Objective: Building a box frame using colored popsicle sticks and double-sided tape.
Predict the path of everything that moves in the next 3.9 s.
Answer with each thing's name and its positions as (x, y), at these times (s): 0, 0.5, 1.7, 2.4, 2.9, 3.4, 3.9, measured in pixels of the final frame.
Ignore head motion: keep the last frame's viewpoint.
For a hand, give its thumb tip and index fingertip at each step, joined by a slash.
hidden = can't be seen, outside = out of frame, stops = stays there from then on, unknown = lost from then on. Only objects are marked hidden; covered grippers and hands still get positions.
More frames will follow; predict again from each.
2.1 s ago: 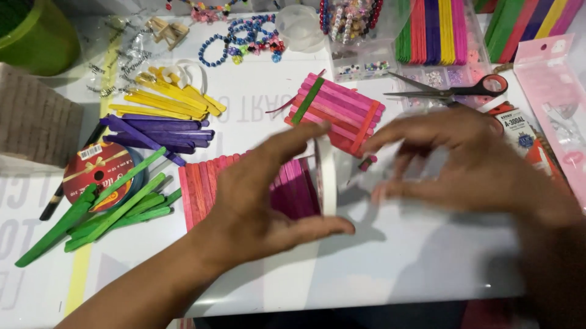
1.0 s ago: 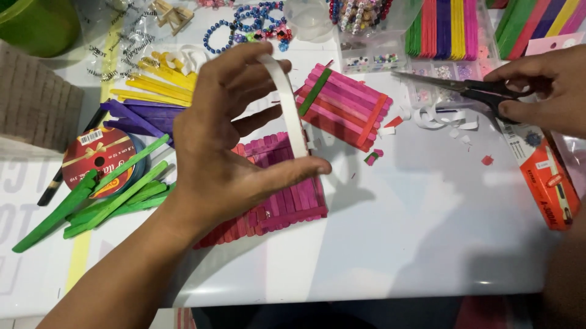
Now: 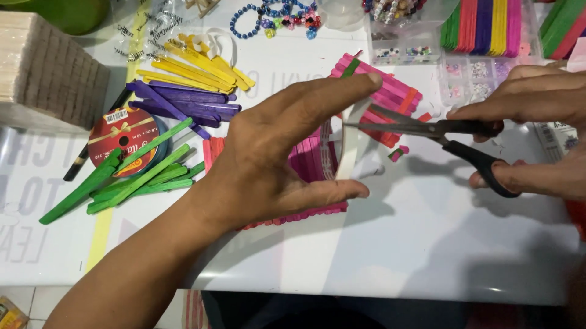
white double-sided tape roll: (342, 146) (343, 160) (324, 111) (391, 159) (438, 172) stops
black and red scissors: (440, 131) (434, 143) (468, 79) stops
short white tape strip: hidden (370, 116) hidden (329, 56) (401, 125) (407, 151) (341, 167)
left hand: (370, 194)/(364, 86) (372, 209)/(372, 98) (350, 144)/(269, 20) (296, 133)/(313, 54) (258, 126)/(389, 113) (346, 159)/(345, 76) (298, 178)/(289, 186)
right hand: (476, 175)/(449, 109) (466, 181)/(435, 126) (504, 111)/(511, 68) (399, 210)/(407, 198) (416, 147)/(420, 124) (412, 155)/(421, 157) (348, 164)/(358, 178)

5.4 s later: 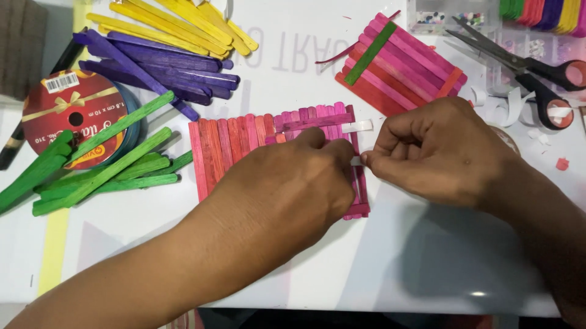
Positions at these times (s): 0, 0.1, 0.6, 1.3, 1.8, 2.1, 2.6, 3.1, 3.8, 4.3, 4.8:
white double-sided tape roll: (499, 146) (499, 146) (499, 146) (499, 146) (499, 146) (499, 146) (499, 146) (476, 161) (505, 156) (486, 184) (496, 172)
short white tape strip: (356, 161) (356, 162) hidden hidden (370, 166) (370, 166) (370, 166) (370, 166) (370, 166) hidden hidden
left hand: (311, 182)/(323, 196) (312, 182)/(324, 195) (315, 187)/(320, 205) (321, 177)/(325, 189) (320, 183)/(318, 189) (320, 184)/(322, 191) (354, 160)/(354, 153) (290, 0)/outside outside (428, 241)/(461, 98) (432, 218)/(459, 174)
right hand: (374, 161)/(386, 180) (373, 163)/(387, 180) (379, 173)/(391, 180) (376, 169)/(400, 178) (413, 115)/(433, 129) (427, 132)/(441, 134) (423, 155)/(432, 140) (485, 145)/(488, 113) (520, 116)/(487, 85) (541, 187)/(524, 136) (499, 174)/(508, 110)

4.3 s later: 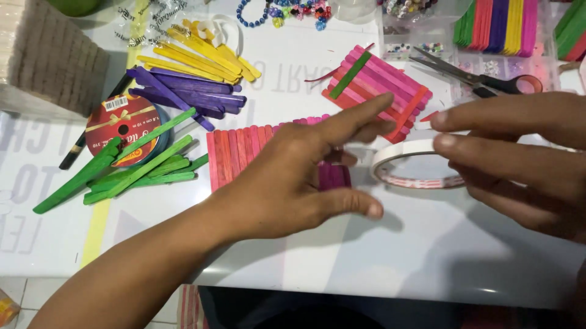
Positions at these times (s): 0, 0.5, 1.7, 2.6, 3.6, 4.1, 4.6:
white double-sided tape roll: (423, 164) (416, 148) (373, 134) (391, 188) (383, 130) (370, 140) (373, 142)
left hand: (379, 207)/(390, 100) (379, 188)/(394, 153) (395, 195)/(374, 163) (421, 244)/(408, 152) (390, 174)/(362, 68) (391, 181)/(383, 96) (389, 182)/(380, 93)
right hand: (476, 171)/(444, 127) (438, 160)/(432, 110) (403, 152)/(419, 151) (415, 152)/(433, 153) (541, 103)/(548, 72) (514, 112)/(516, 76) (516, 105)/(508, 62)

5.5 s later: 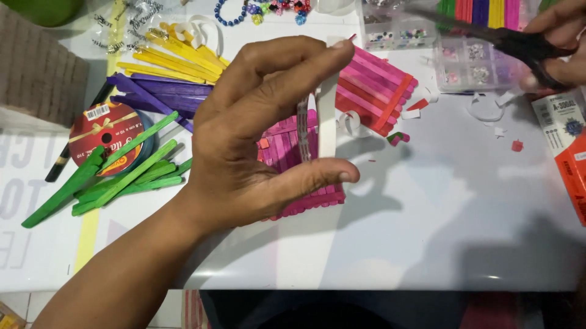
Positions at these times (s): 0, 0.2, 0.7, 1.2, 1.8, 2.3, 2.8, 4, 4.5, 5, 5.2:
white double-sided tape roll: (317, 130) (317, 133) (322, 141) (326, 147) (319, 124) (328, 134) (345, 162) hidden (417, 136) stops
black and red scissors: (504, 39) (523, 75) (456, 127) (451, 133) (480, 104) (473, 61) (466, 63) stops
short white tape strip: hidden hidden hidden (353, 93) (329, 43) (350, 60) (395, 105) (342, 184) (337, 190) stops
left hand: (357, 173)/(331, 54) (357, 178)/(333, 57) (358, 183)/(349, 73) (361, 189)/(355, 82) (359, 171)/(269, 1) (363, 196)/(284, 7) (383, 189)/(363, 110) (309, 175)/(311, 162) (310, 196)/(306, 181) (309, 192)/(312, 187) (308, 195)/(319, 190)
right hand: (524, 85)/(529, 30) (539, 57)/(491, 76) (510, 190)/(459, 113) (493, 181)/(439, 117) (499, 120)/(464, 103) (507, 89)/(507, 49) (412, 143)/(393, 108) (354, 183)/(354, 195) (356, 190)/(364, 209) (360, 192)/(360, 210) (365, 193)/(361, 208)

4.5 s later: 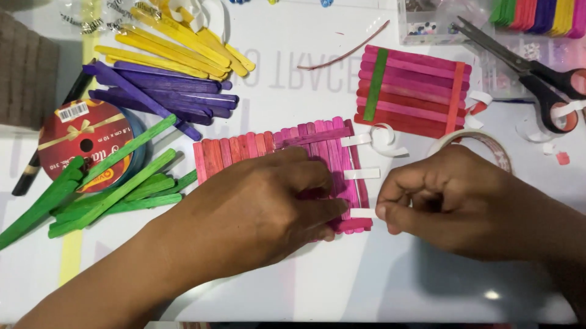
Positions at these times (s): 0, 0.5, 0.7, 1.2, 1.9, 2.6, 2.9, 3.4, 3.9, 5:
joined red and pink stick panels: (284, 174) (284, 174) (284, 174) (284, 174) (284, 174) (284, 174) (284, 174) (284, 174) (284, 174) (248, 185)
short white tape strip: (362, 174) (362, 174) (362, 174) (362, 174) (362, 174) (362, 174) (362, 174) (362, 174) (362, 174) (335, 169)
short white tape strip: (363, 213) (363, 211) (365, 211) (362, 210) (371, 216) (371, 216) (371, 216) (371, 216) (371, 216) (345, 207)
curled white tape backing: (385, 139) (385, 139) (385, 139) (385, 139) (385, 139) (385, 139) (385, 139) (390, 153) (456, 56) hidden
left hand: (340, 230)/(335, 211) (337, 222)/(339, 213) (335, 225)/(346, 218) (348, 216)/(342, 207) (351, 219)/(333, 216) (367, 234)/(370, 165) (340, 260)/(336, 126) (340, 262)/(340, 124) (334, 259)/(329, 114) (280, 165)/(275, 135)
right hand: (386, 215)/(393, 235) (388, 215)/(387, 234) (393, 216)/(389, 232) (381, 216)/(397, 228) (418, 175)/(466, 199) (422, 179)/(434, 153) (455, 163)/(494, 176) (409, 174)/(412, 176) (504, 53)/(500, 34) unknown

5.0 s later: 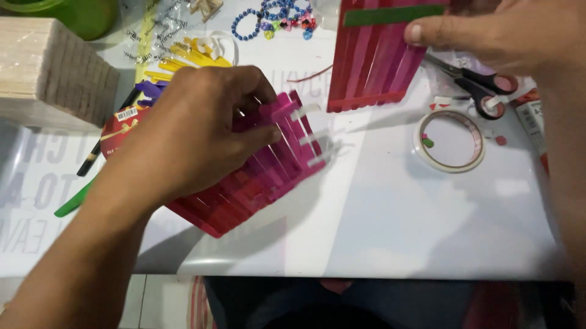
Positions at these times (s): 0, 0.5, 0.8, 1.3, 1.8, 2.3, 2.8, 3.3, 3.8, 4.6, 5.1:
joined red and pink stick panels: (252, 169) (265, 173) (273, 178) (278, 184) (282, 187) (277, 168) (274, 162) stops
pink stick panel with green crossbar: hidden (383, 87) (381, 82) (396, 124) (367, 155) (365, 159) (361, 156) stops
short white tape strip: (311, 138) (324, 131) (333, 127) (354, 166) (335, 164) (331, 160) stops
short white tape strip: (317, 160) (334, 150) (345, 143) (360, 194) (342, 190) (334, 187) stops
left hand: (270, 129)/(267, 112) (304, 120)/(318, 105) (313, 129)/(321, 117) (316, 138)/(316, 142) (313, 143)/(312, 117) (318, 221)/(307, 112) (320, 210)/(314, 124) (322, 212)/(316, 126) (320, 212)/(319, 134) (321, 211)/(326, 142) (320, 212)/(325, 146)

